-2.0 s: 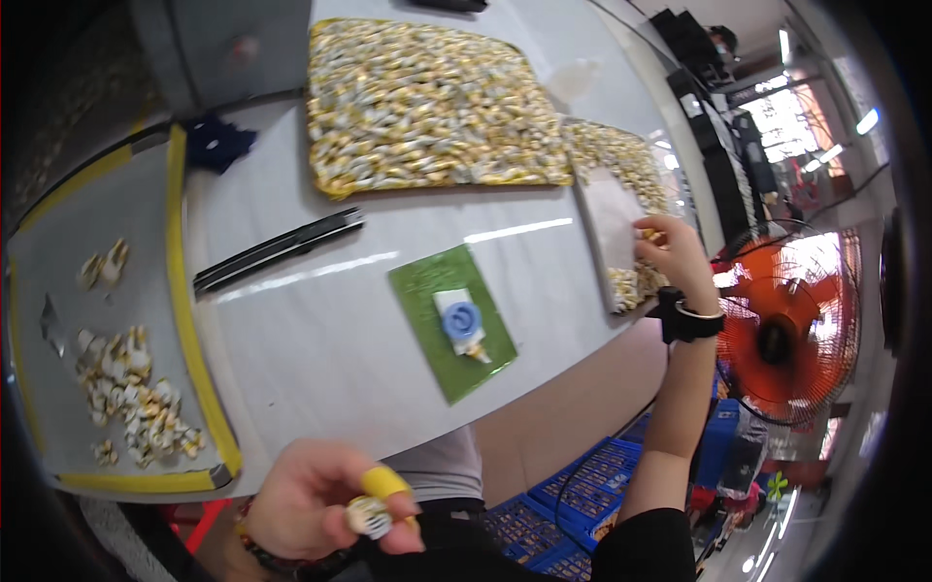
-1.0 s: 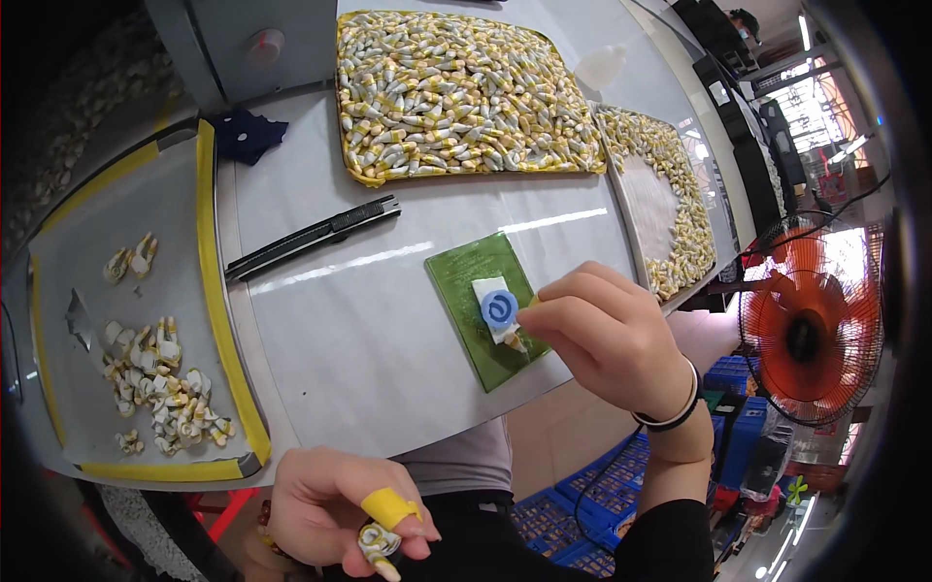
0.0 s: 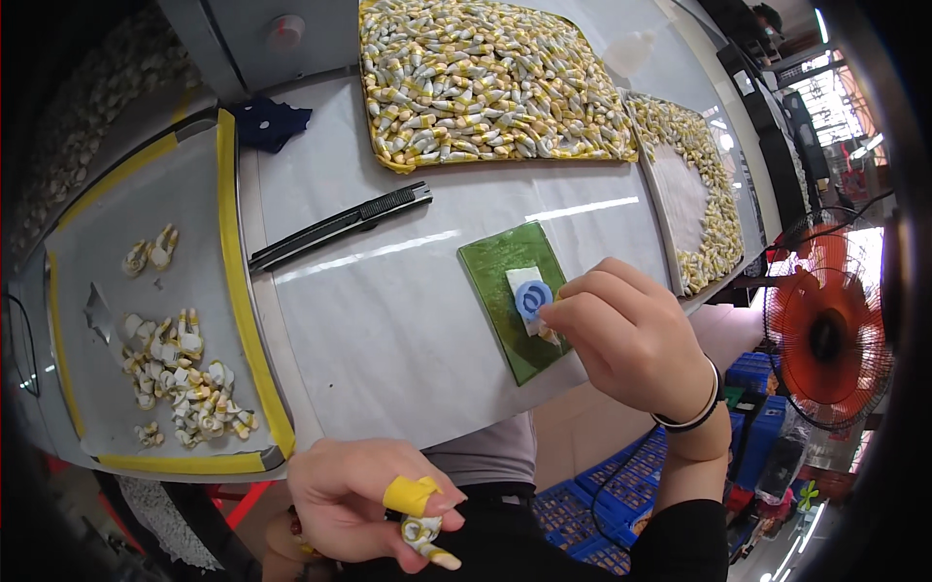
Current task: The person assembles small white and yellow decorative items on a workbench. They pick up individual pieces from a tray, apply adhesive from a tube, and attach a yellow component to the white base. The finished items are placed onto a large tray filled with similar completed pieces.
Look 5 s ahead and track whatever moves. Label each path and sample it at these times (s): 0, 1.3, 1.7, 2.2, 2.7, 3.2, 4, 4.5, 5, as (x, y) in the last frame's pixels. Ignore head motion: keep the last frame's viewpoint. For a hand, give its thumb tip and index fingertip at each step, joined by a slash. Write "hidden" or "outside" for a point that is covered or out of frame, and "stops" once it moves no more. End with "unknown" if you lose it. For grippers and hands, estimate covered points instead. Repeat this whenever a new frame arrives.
translucent glue bottle: (629, 51) (629, 51) (629, 51) (629, 51) (629, 51) (629, 51) (630, 56) (629, 333) (634, 354)
white and yellow figurine body: (421, 533) (466, 539) (456, 510) (457, 520) (465, 536) (465, 541) hidden hidden hidden
white and yellow figurine limb: (543, 322) (484, 527) (486, 511) (475, 523) (487, 540) (485, 548) hidden hidden hidden
left hand: (423, 574)/(430, 500) (474, 544)/(469, 513) (472, 514)/(464, 491) (461, 527)/(464, 485) (475, 541)/(469, 509) (473, 541)/(472, 506) (75, 356)/(55, 307) (136, 108)/(132, 76) (141, 97)/(135, 73)
right hand: (573, 333)/(566, 319) (504, 524)/(503, 520) (483, 523)/(502, 519) (493, 518)/(487, 504) (487, 537)/(489, 523) (497, 543)/(492, 531) (635, 56)/(634, 59) (615, 353)/(635, 314) (621, 381)/(646, 350)

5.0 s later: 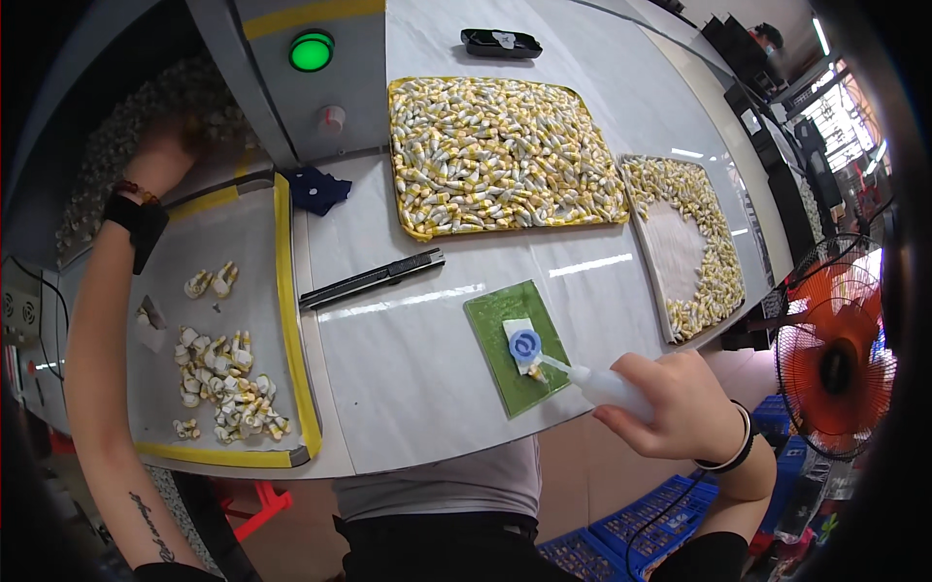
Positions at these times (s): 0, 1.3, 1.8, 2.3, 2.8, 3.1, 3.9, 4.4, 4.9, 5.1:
translucent glue bottle: (612, 390) (619, 366) (630, 112) (614, 113) stops
white and yellow figurine body: hidden (293, 550) (421, 462) (407, 494) (416, 476) (435, 480) (446, 499) (477, 487) (472, 471) (469, 462)
white and yellow figurine limb: hidden hidden hidden (597, 124) (598, 236) (580, 364) (540, 446) (504, 503) (541, 345) (544, 344)
left hand: (199, 140)/(193, 116) outside/(328, 561) (365, 458)/(450, 453) (365, 521)/(428, 480) (387, 507)/(438, 459) (403, 496)/(442, 458) (412, 501)/(432, 487) (475, 514)/(485, 466) (457, 487)/(486, 448) (451, 483)/(484, 439)
right hand: (604, 415)/(629, 389) (619, 389)/(628, 366) (629, 110)/(634, 111) (603, 132)/(606, 124) (625, 190)/(622, 184) (598, 366)/(583, 352) (564, 397)/(568, 395) (528, 477)/(520, 476) (564, 348)/(563, 343) (565, 348)/(564, 342)

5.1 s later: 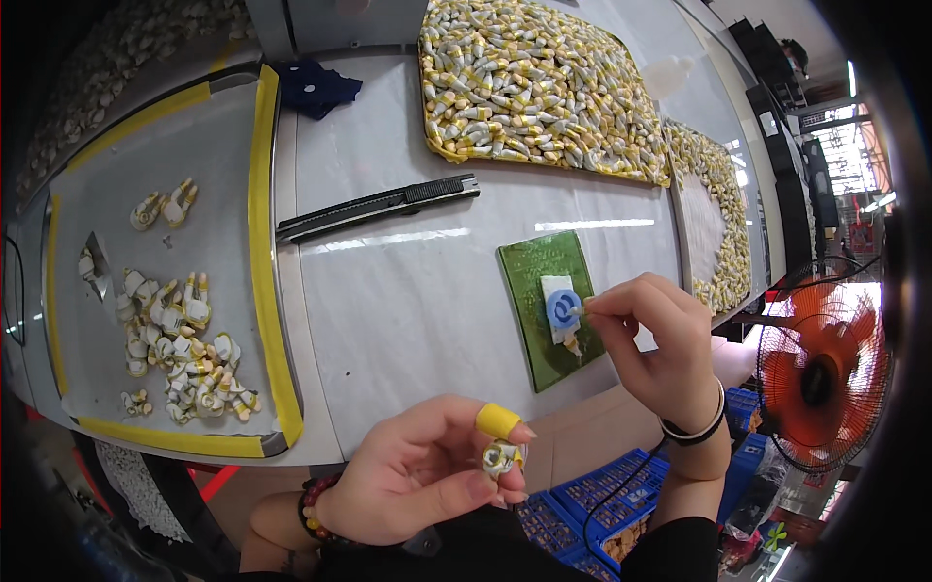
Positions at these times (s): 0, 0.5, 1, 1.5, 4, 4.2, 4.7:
white and yellow figurine body: (499, 458) (499, 469) (511, 477) (517, 477) (518, 495) (518, 495) (528, 489)
white and yellow figurine limb: (577, 310) (582, 333) (537, 478) (536, 476) (532, 478) (532, 479) (547, 498)
left hand: (479, 487)/(515, 427) (479, 485)/(512, 448) (484, 476)/(520, 469) (499, 483)/(525, 469) (502, 476)/(523, 502) (503, 476)/(523, 503) (509, 514)/(538, 466)
right hand: (599, 317)/(604, 311) (598, 347)/(605, 334) (560, 474)/(558, 481) (558, 473)/(555, 476) (540, 476)/(549, 461) (543, 473)/(551, 459) (569, 499)/(557, 495)

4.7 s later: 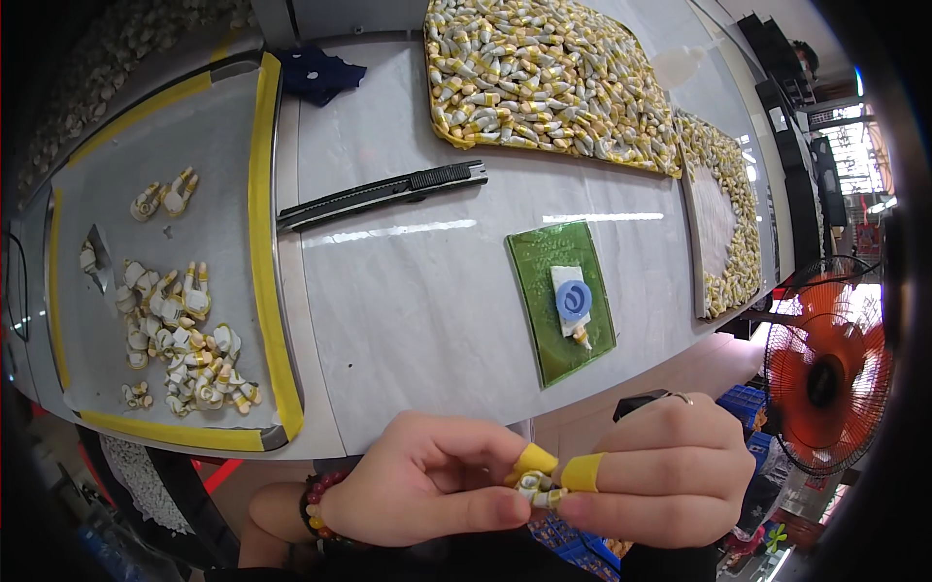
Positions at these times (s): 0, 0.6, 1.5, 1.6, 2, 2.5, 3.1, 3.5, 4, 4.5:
white and yellow figurine body: (532, 487) (494, 529) (452, 469) (449, 465) (447, 467) (495, 484) (509, 498) (505, 497) (492, 496) (487, 490)
white and yellow figurine limb: (550, 498) (515, 552) (453, 445) (449, 440) (453, 436) (527, 468) hidden hidden hidden hidden
white and yellow figurine limb: hidden hidden (719, 181) (722, 204) (601, 335) (569, 439) (522, 491) (516, 486) (500, 479) (498, 468)
left hand: (512, 513)/(543, 464) (495, 565)/(508, 501) (403, 469)/(479, 448) (398, 464)/(478, 444) (388, 457)/(471, 447) (463, 463)/(503, 486) (490, 481)/(504, 497) (487, 480)/(501, 496) (474, 466)/(491, 492) (452, 461)/(491, 484)
right hand: (573, 499)/(561, 495) (831, 279)/(849, 267) (730, 196)/(728, 182) (726, 211)/(721, 194) (621, 334)/(625, 322) (589, 464)/(572, 452) (534, 475)/(530, 463) (530, 481)/(527, 456) (521, 466)/(516, 443) (515, 461)/(517, 438)

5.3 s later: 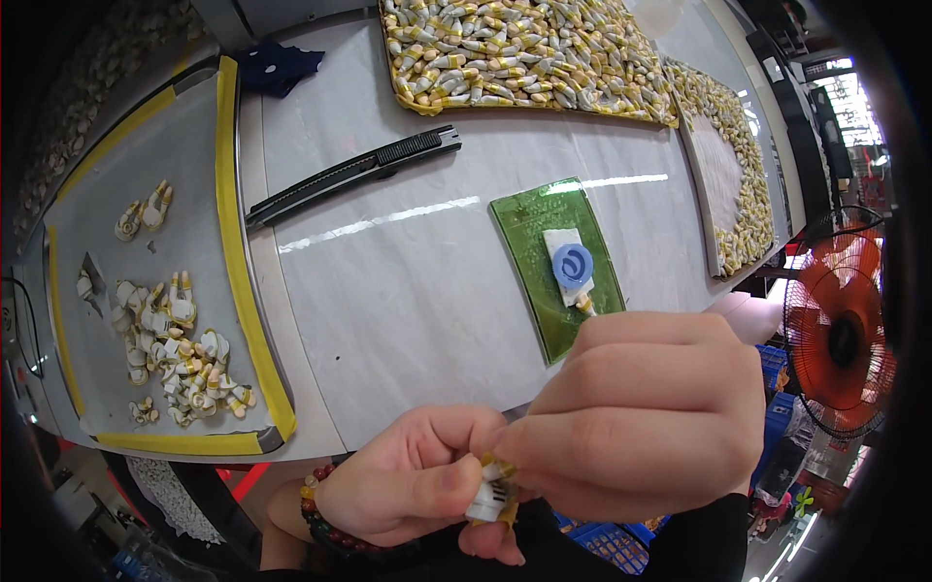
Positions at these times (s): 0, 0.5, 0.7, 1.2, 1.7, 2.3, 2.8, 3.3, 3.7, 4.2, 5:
white and yellow figurine body: (491, 495) (498, 506) (503, 511) (509, 515) (505, 517) (467, 506) (431, 506) (454, 516) (467, 540) (466, 540) (488, 561)
white and yellow figurine limb: hidden hidden hidden hidden hidden (493, 527) (454, 529) (485, 540) (492, 565) (488, 563) (513, 575)
white and yellow figurine limb: (498, 470) (504, 486) (507, 489) (521, 492) (521, 495) (625, 299) (588, 265) (609, 424) (532, 535) (504, 547) (504, 550)
left hand: (450, 465)/(506, 475) (466, 491)/(534, 487) (463, 490)/(546, 483) (449, 472)/(524, 510) (486, 480)/(540, 495) (459, 545)/(490, 465) (398, 564)/(453, 469) (463, 557)/(468, 486) (440, 564)/(447, 504) (452, 572)/(456, 506) (473, 552)/(482, 531)
right hand: (517, 453)/(513, 428) (521, 467)/(508, 441) (530, 473)/(514, 449) (540, 469)/(527, 451) (541, 467)/(525, 457) (644, 313)/(644, 285) (609, 273)/(615, 264) (608, 407)/(626, 403) (574, 517)/(567, 535) (540, 530)/(548, 544) (547, 542)/(526, 543)

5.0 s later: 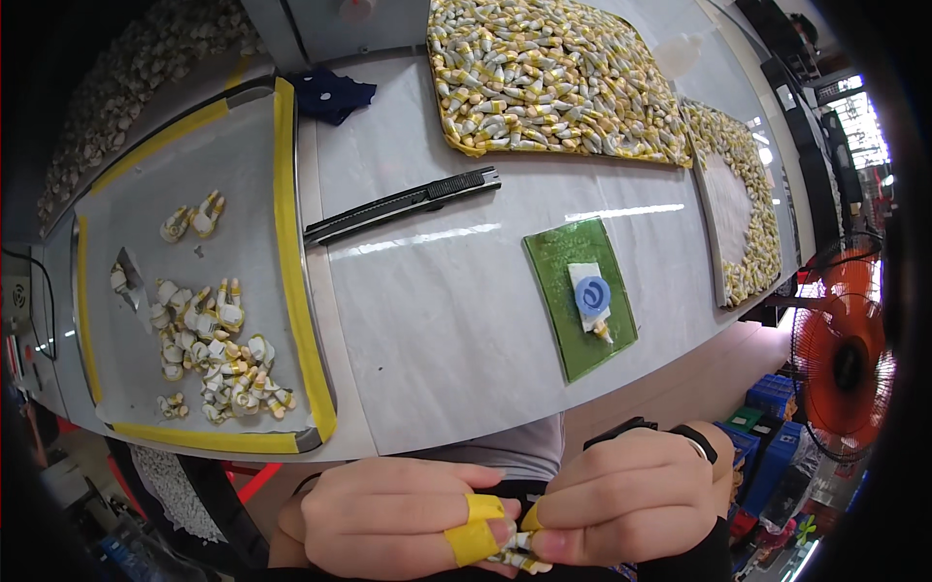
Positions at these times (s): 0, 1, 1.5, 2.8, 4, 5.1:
white and yellow figurine body: (508, 551) (521, 553) (493, 512) (517, 518) hidden (201, 255)
white and yellow figurine limb: (530, 565) (538, 567) (510, 536) (532, 542) hidden (216, 240)
white and yellow figurine limb: (523, 541) (534, 546) (512, 514) (531, 521) hidden (207, 235)
left hand: (494, 544)/(506, 522) (473, 546)/(492, 526) (509, 536)/(496, 490) (511, 540)/(513, 502) (175, 319)/(154, 246) outside/(485, 559)
right hand: (561, 536)/(543, 534) (556, 541)/(553, 536) (537, 517)/(553, 498) (537, 533)/(542, 511) (577, 518)/(609, 476) (636, 142)/(638, 136)

